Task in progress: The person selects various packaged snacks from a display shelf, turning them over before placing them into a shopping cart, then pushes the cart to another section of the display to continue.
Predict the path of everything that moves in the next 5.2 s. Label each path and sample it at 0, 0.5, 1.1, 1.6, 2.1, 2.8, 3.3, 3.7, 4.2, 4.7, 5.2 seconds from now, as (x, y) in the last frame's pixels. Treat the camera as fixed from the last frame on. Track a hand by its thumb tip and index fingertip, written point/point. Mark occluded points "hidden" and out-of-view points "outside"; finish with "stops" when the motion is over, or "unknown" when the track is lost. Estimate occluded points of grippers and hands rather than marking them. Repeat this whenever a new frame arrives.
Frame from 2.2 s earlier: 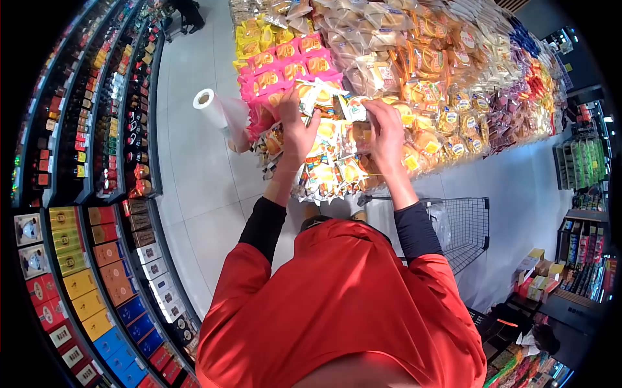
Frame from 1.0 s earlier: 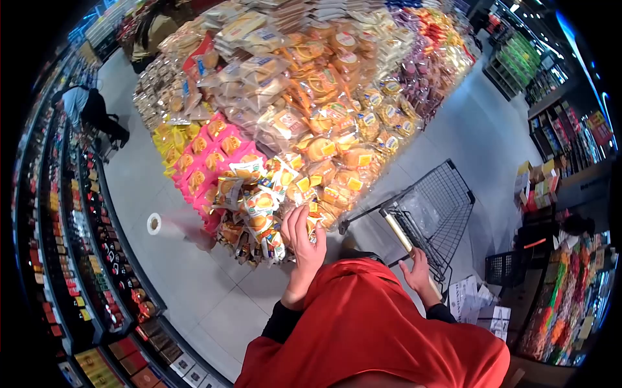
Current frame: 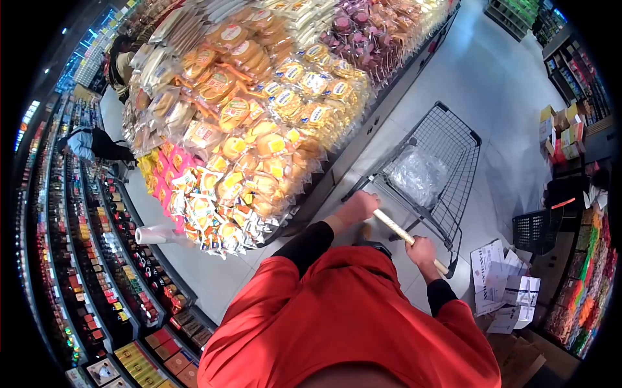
black wire shopping cart: (428, 175) (444, 165) (449, 142) (450, 109) (459, 94) (471, 84) (464, 84) (464, 86) (461, 84) (459, 83) (458, 80)
left hand: (373, 214)/(373, 207) (386, 199)/(384, 197) (393, 181)/(390, 177) (401, 144)/(399, 142) (416, 123)/(414, 122) (425, 109)/(423, 108) (435, 80)/(433, 74) outside outside outside (276, 4)/outside
right hand: (408, 242)/(412, 244) (426, 225)/(430, 226) (431, 208)/(435, 210) (438, 172)/(441, 176) (450, 154)/(453, 158) (459, 133)/(461, 137) (458, 133)/(461, 137) (457, 130)/(461, 134) (456, 131)/(460, 134) (454, 130)/(459, 133) (453, 125)/(454, 120)

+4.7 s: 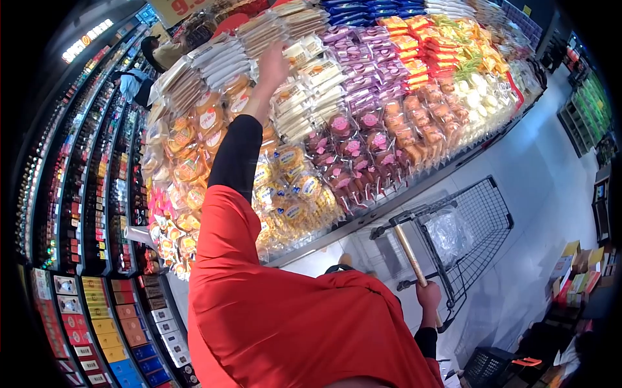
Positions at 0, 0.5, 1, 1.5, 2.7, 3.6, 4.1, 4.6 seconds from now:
black wire shopping cart: (455, 236) (453, 235) (451, 235) (459, 233) (497, 222) (524, 200) (536, 187) (547, 183)
left hand: (286, 60)/(286, 47) (268, 82)/(276, 69) (332, 108)/(334, 87) (402, 246)/(409, 245) (435, 234)/(432, 229) (484, 208)/(480, 205) (506, 196)/(503, 194) (520, 193)/(516, 189)
right hand: (417, 282)/(423, 286) (415, 279)/(422, 272) (416, 277)/(420, 278) (419, 287)/(425, 282) (465, 297)/(466, 301) (506, 268)/(505, 271) (524, 252)/(525, 256) (540, 241)/(540, 244)

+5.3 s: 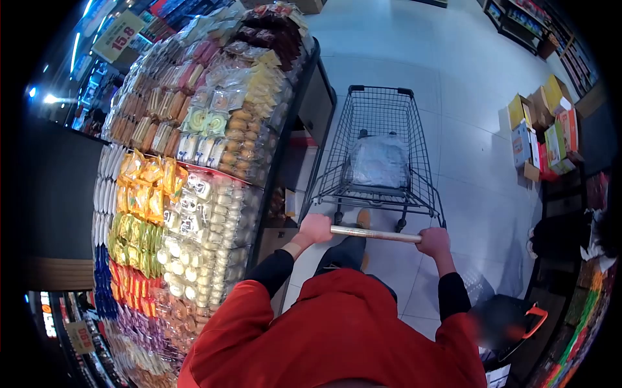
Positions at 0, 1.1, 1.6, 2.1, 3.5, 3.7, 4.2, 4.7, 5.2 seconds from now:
black wire shopping cart: (379, 155) (396, 48) (388, 37) (413, 39) (466, 82) (462, 75) (448, 71) (408, 65) (370, 55)
left hand: (329, 231)/(324, 230) (365, 100)/(361, 92) (373, 87)/(369, 83) (403, 98)/(401, 96) (515, 120)/(511, 127) (506, 107)/(504, 112) (476, 87)/(475, 94) (450, 85)/(452, 91) (405, 68)/(398, 72)
right hand: (418, 241)/(422, 240) (436, 108)/(440, 109) (439, 91)/(443, 91) (461, 92)/(464, 93) (489, 74)/(487, 74) (467, 63)/(465, 63) (429, 56)/(423, 54) (404, 56)/(394, 55) (374, 53)/(364, 54)

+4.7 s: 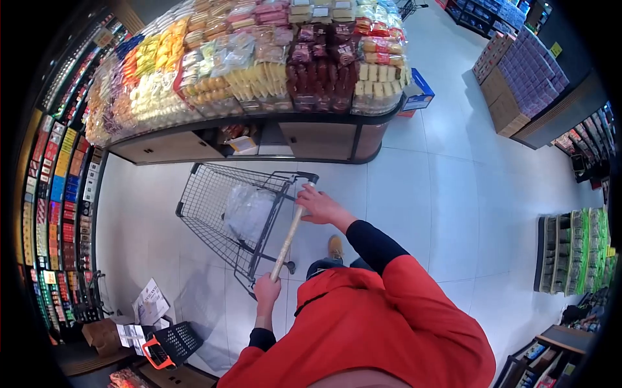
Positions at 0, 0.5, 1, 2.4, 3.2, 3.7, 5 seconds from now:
black wire shopping cart: (243, 213) (251, 179) (249, 165) (234, 127) stops
dark brown snack packet: hidden hidden (344, 56) (335, 64) (333, 57) (347, 55) (331, 56)
dark brown snack packet: (301, 53) (301, 53) (301, 53) (301, 53) (301, 53) (300, 51) (300, 80)
left hand: (278, 277)/(274, 278) (295, 220)/(282, 210) (292, 194)/(281, 182) (299, 76)/(293, 74) (315, 58)/(306, 52) (310, 53)/(291, 40) (297, 68)/(295, 70)
right hand: (305, 218)/(298, 203) (305, 178)/(296, 166) (361, 107)/(357, 98) (334, 48)/(341, 50) (338, 49)/(340, 46) (351, 46)/(353, 45) (333, 45)/(335, 45)

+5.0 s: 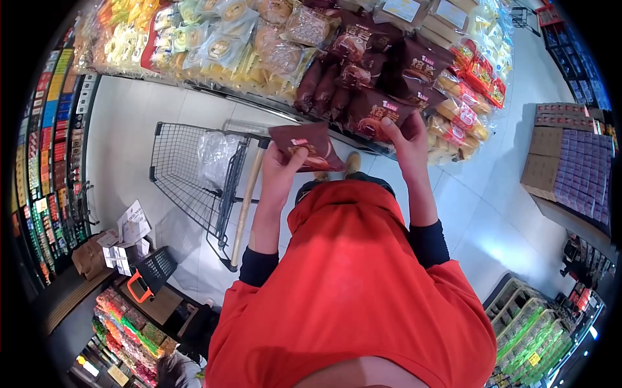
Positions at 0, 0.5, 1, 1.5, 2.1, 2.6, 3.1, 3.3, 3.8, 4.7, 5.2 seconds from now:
black wire shopping cart: (206, 177) (206, 177) (206, 177) (206, 177) (206, 177) (206, 177) (206, 177) (206, 177) (206, 177) (200, 173) (220, 182)
dark brown snack packet: (377, 116) (378, 101) (378, 106) (382, 107) (338, 102) (367, 112) (392, 114) stops
dark brown snack packet: (306, 147) (310, 78) (330, 70) stops
dark brown snack packet: (420, 97) (420, 97) (420, 97) (421, 100) (435, 108) (424, 101) (452, 109) (426, 92) (421, 94) (411, 91) (411, 91)
left hand: (301, 148)/(301, 138) (319, 86)/(304, 73) (337, 94)/(317, 63) (380, 111)/(381, 79) (342, 115)/(325, 89) (365, 119)/(360, 92) (388, 115)/(391, 85) (388, 116)/(380, 77) (384, 124)/(377, 89) (262, 182)/(256, 183) (289, 186)/(283, 189)
right hand: (387, 118)/(393, 110) (387, 110)/(402, 92) (390, 112)/(420, 91) (429, 112)/(447, 93) (445, 121)/(458, 108) (435, 113)/(447, 97) (464, 122)/(480, 114) (441, 109)/(455, 97) (431, 110)/(445, 97) (400, 127)/(417, 111) (409, 132)/(429, 114)

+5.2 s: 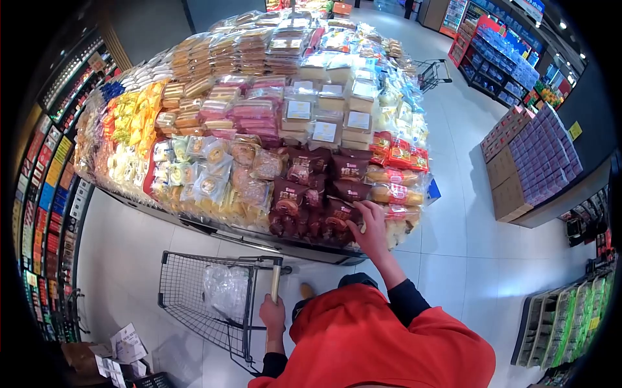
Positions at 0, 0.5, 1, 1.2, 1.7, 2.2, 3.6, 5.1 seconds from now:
black wire shopping cart: (219, 294) (259, 289) (292, 308) (307, 320) (307, 320) (312, 325) (293, 324) (296, 319)
dark brown snack packet: (340, 216) (347, 212) (354, 261) (342, 290) (323, 307) (317, 314) (314, 311) (313, 320)
left hand: (278, 297)/(273, 301) (305, 296)/(298, 299) (345, 305)/(336, 307) (351, 311)/(332, 306) (329, 313)/(312, 307) (323, 317)/(308, 317) (314, 320)/(306, 319) (343, 337)/(334, 331)
right hand: (352, 222)/(359, 203) (359, 215)/(358, 204) (367, 260)/(366, 250) (354, 286)/(351, 276) (358, 310)/(352, 302) (369, 311)/(366, 308) (363, 303)/(360, 301) (374, 209)/(371, 203)

